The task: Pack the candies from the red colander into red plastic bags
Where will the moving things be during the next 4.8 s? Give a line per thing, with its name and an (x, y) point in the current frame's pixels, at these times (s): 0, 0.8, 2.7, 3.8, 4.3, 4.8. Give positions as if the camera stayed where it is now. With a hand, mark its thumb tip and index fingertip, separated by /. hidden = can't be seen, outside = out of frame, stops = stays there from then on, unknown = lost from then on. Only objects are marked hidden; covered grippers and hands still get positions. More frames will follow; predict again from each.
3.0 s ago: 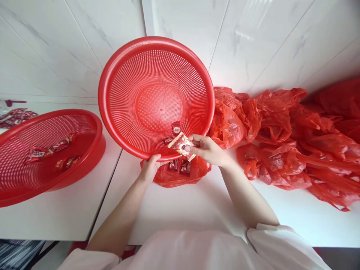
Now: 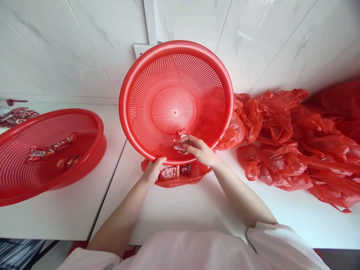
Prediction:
large red plastic colander: (176, 103) (139, 96) (175, 102) (141, 90) (139, 92) (139, 94)
small dark red wrapped candy: (180, 149) (183, 150) hidden (172, 162) stops
red candy with white round logo: (182, 135) (164, 127) (189, 140) (187, 145) (180, 162) hidden
left hand: (166, 156)/(170, 151) (152, 148)/(154, 144) (167, 158)/(172, 152) (156, 150)/(158, 143) (154, 149)/(154, 140) (152, 149)/(155, 144)
right hand: (182, 149)/(179, 145) (184, 147)/(179, 145) (188, 143)/(185, 134) (186, 149)/(184, 136) (183, 167)/(176, 161) (183, 149)/(182, 150)

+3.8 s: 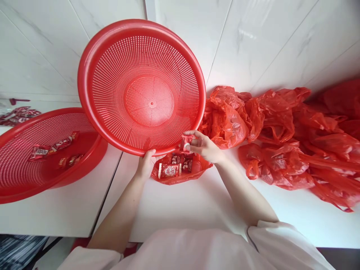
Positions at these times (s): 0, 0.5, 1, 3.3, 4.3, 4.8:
large red plastic colander: (142, 89) (140, 90) (140, 92) outside (19, 158) (19, 158)
red candy with white round logo: (187, 144) (180, 160) hidden hidden hidden hidden
left hand: (156, 149)/(158, 141) (154, 148)/(155, 138) (153, 147)/(156, 143) (157, 153)/(146, 138) unknown
right hand: (187, 147)/(184, 135) (183, 165)/(176, 159) (183, 147)/(182, 148) (102, 206)/(104, 185) (93, 190)/(82, 175) (210, 161)/(209, 152)

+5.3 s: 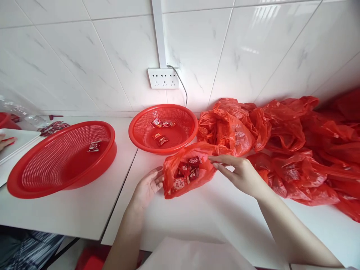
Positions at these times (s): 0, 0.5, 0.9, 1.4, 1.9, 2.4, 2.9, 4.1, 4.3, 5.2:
red plastic bag: (188, 170) (196, 173) (194, 169) (193, 158) (183, 156) (184, 160) (184, 152) (176, 163) (175, 166) (187, 168)
left hand: (160, 172)/(162, 168) (170, 179)/(176, 186) (166, 178)/(167, 180) (144, 155)/(145, 155) (133, 120)/(142, 122) (155, 163)/(150, 161) (148, 135)/(154, 133) (172, 132)/(187, 131) (175, 134)/(188, 135) (182, 144)/(185, 146)
right hand: (216, 165)/(208, 158) (218, 141)/(214, 126) (227, 135)/(225, 119) (245, 127)/(241, 116) (232, 128)/(236, 110) (227, 129)/(221, 126) (242, 123)/(247, 104) (208, 159)/(205, 153) (198, 168)/(191, 172) (189, 142)/(182, 137)

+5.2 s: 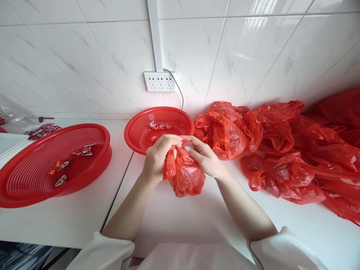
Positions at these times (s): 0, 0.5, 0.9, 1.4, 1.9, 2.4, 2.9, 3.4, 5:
red plastic bag: (184, 171) (189, 159) (195, 155) (195, 159) (191, 162) (308, 124) outside outside outside
left hand: (179, 148)/(183, 150) (172, 142)/(175, 157) (149, 134)/(146, 152) (174, 152)/(176, 158) (177, 157)/(181, 154) (174, 155)/(177, 151) (176, 155)/(178, 152) (176, 155)/(178, 152) (175, 155)/(177, 149)
right hand: (186, 146)/(179, 140) (206, 134)/(204, 140) (249, 123)/(251, 129) (240, 137)/(241, 139) (197, 169)/(196, 161) (340, 141)/(343, 129) outside outside outside

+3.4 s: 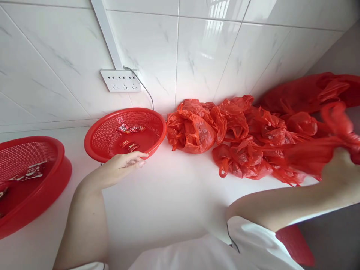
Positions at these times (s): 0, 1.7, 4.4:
red plastic bag: (332, 143) (347, 107) hidden
left hand: (144, 162)/(148, 158) (143, 162)/(147, 154) (143, 169)/(129, 175)
right hand: (341, 156)/(352, 147) (327, 117)/(346, 109) (211, 153)/(201, 144)

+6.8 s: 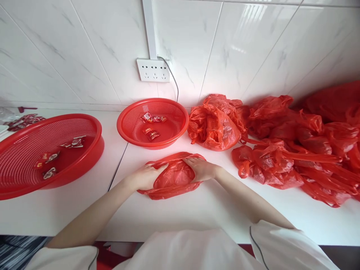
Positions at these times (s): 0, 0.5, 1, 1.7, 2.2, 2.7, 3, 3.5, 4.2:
red plastic colander with assorted candies: (153, 123) (153, 123) (148, 115) (158, 108) (160, 111) (152, 108) (165, 108) (160, 106) (156, 105)
crumpled red plastic bag: (173, 176) (170, 169) (172, 172) stops
small red candy with gold lettering: hidden hidden hidden (177, 136) (178, 141) (168, 157) stops
small red and orange wrapped candy: hidden hidden hidden (158, 144) (157, 144) (152, 144) (158, 145) (166, 146) (166, 166)
left hand: (156, 185)/(169, 165) (151, 150)/(156, 151) (154, 148)/(157, 145) (160, 155)/(163, 148) (160, 155)/(162, 146) (157, 154)/(159, 145) (163, 158)/(163, 147) (159, 155)/(161, 147) (160, 155)/(162, 148)
right hand: (191, 184)/(182, 158) (184, 170)/(179, 158) (177, 157)/(167, 148) (185, 142)/(181, 137) (183, 146)/(179, 144) (179, 152)/(173, 156) (165, 155)/(159, 145) (168, 148)/(164, 149) (169, 152)/(166, 151)

